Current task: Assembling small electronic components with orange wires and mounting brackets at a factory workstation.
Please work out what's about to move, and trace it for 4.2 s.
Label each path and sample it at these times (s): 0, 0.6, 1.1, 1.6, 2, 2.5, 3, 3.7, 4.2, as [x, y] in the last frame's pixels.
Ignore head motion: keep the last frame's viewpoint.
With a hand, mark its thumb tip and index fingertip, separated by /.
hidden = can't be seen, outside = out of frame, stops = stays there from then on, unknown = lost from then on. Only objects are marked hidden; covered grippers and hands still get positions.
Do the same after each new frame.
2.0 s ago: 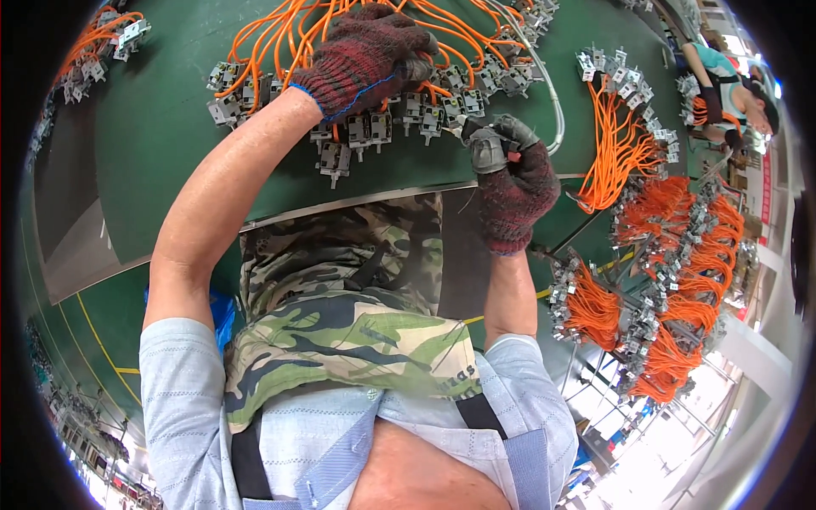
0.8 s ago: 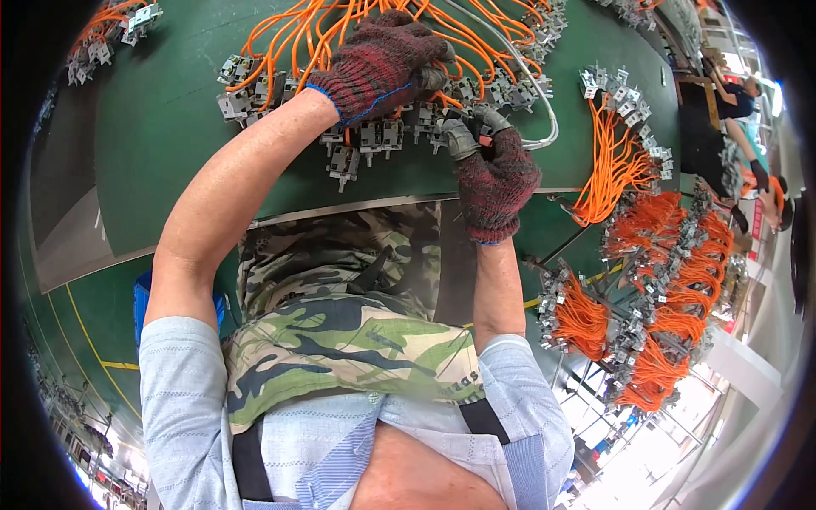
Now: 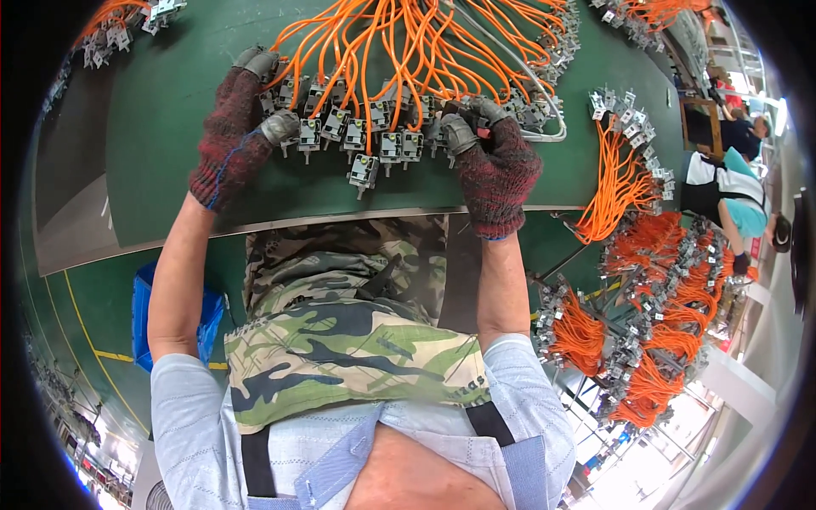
black test probe with grey cable: [465, 119] [467, 119] [459, 116] [446, 104] [444, 104] [449, 152] [437, 152] [423, 125] [423, 124]
bundle of orange wires with metal components: [408, 61] [411, 59] [408, 58] [406, 60] [407, 60] [405, 70] [405, 68] [401, 66] [422, 46]
left hand: [293, 117]/[274, 58] [297, 112]/[276, 59] [300, 111]/[275, 60] [299, 110]/[277, 61] [299, 112]/[275, 61] [307, 153]/[278, 59] [308, 153]/[279, 59] [313, 151]/[279, 63] [323, 160]/[283, 70]
right hand: [452, 123]/[468, 104] [458, 126]/[469, 104] [452, 125]/[466, 102] [439, 113]/[456, 90] [439, 115]/[452, 95] [453, 167]/[471, 144] [441, 164]/[453, 144] [425, 138]/[433, 115] [433, 133]/[436, 117]

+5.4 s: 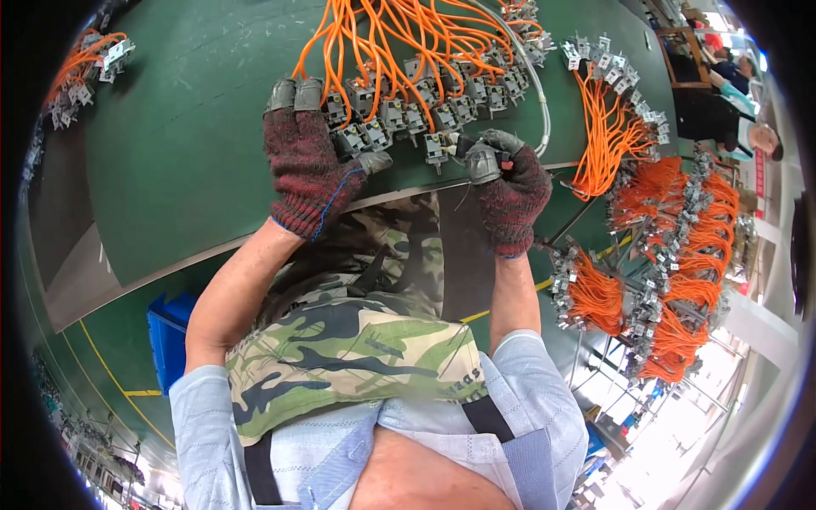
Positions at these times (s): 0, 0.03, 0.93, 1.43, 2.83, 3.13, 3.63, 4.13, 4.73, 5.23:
black test probe with grey cable: [468, 145] [467, 141] [444, 116] [433, 115] [405, 108] [419, 123] [407, 130] [380, 131] [364, 115] [367, 117]
bundle of orange wires with metal components: [414, 57] [413, 54] [413, 54] [412, 50] [409, 48] [408, 51] [406, 51] [403, 47] [400, 42] [400, 41]
right hand: [478, 145]/[487, 128] [478, 143]/[488, 125] [452, 122]/[460, 102] [435, 126]/[445, 104] [405, 127]/[407, 104] [430, 129]/[437, 110] [411, 144]/[418, 121] [390, 143]/[391, 120] [366, 132]/[371, 107] [367, 135]/[377, 109]

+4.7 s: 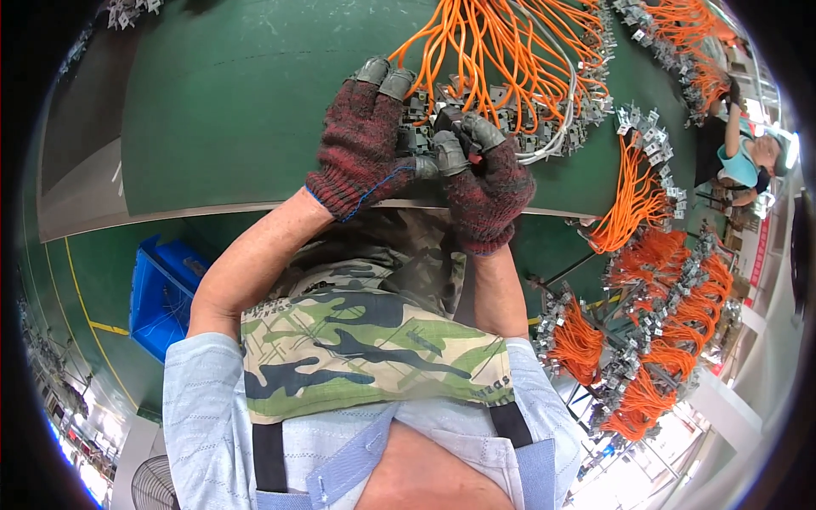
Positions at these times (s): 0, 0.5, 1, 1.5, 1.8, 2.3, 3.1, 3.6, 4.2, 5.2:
black test probe with grey cable: [450, 124] [453, 126] [449, 134] [453, 131] [448, 123] [437, 118] [438, 121] [437, 118] [436, 114] [426, 110]
left hand: [421, 156]/[404, 72] [425, 160]/[407, 74] [428, 165]/[407, 74] [422, 124]/[407, 70] [413, 109]/[406, 70] [406, 101]/[400, 64] [405, 99]/[398, 61] [406, 100]/[400, 63] [404, 131]/[391, 70] [381, 131]/[380, 89]
right hand: [447, 139]/[460, 119] [447, 143]/[465, 122] [443, 150]/[459, 127] [445, 148]/[464, 126] [445, 140]/[462, 119] [438, 131]/[451, 111] [441, 132]/[448, 116] [437, 131]/[448, 110] [432, 133]/[438, 107] [442, 116]/[449, 97]

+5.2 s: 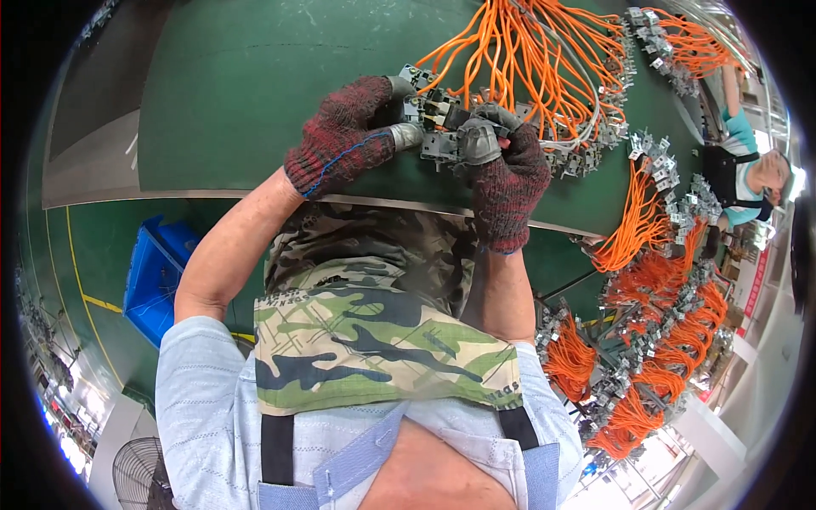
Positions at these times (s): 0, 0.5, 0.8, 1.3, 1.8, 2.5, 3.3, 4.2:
black test probe with grey cable: [458, 119] [451, 116] [459, 105] [445, 99] [437, 87] [522, 107] [484, 129] [478, 123]
left hand: [411, 134]/[412, 93] [402, 132]/[408, 95] [385, 100]/[390, 67] [381, 103]/[389, 69] [386, 102]/[393, 74] [360, 73]/[375, 28] [409, 104]/[419, 69] [434, 131]/[438, 91]
right hand: [473, 126]/[480, 109] [465, 126]/[474, 106] [459, 120]/[478, 102] [438, 115]/[461, 95] [431, 101]/[451, 82] [523, 118]/[541, 104] [490, 140]/[504, 125] [486, 138]/[507, 119]

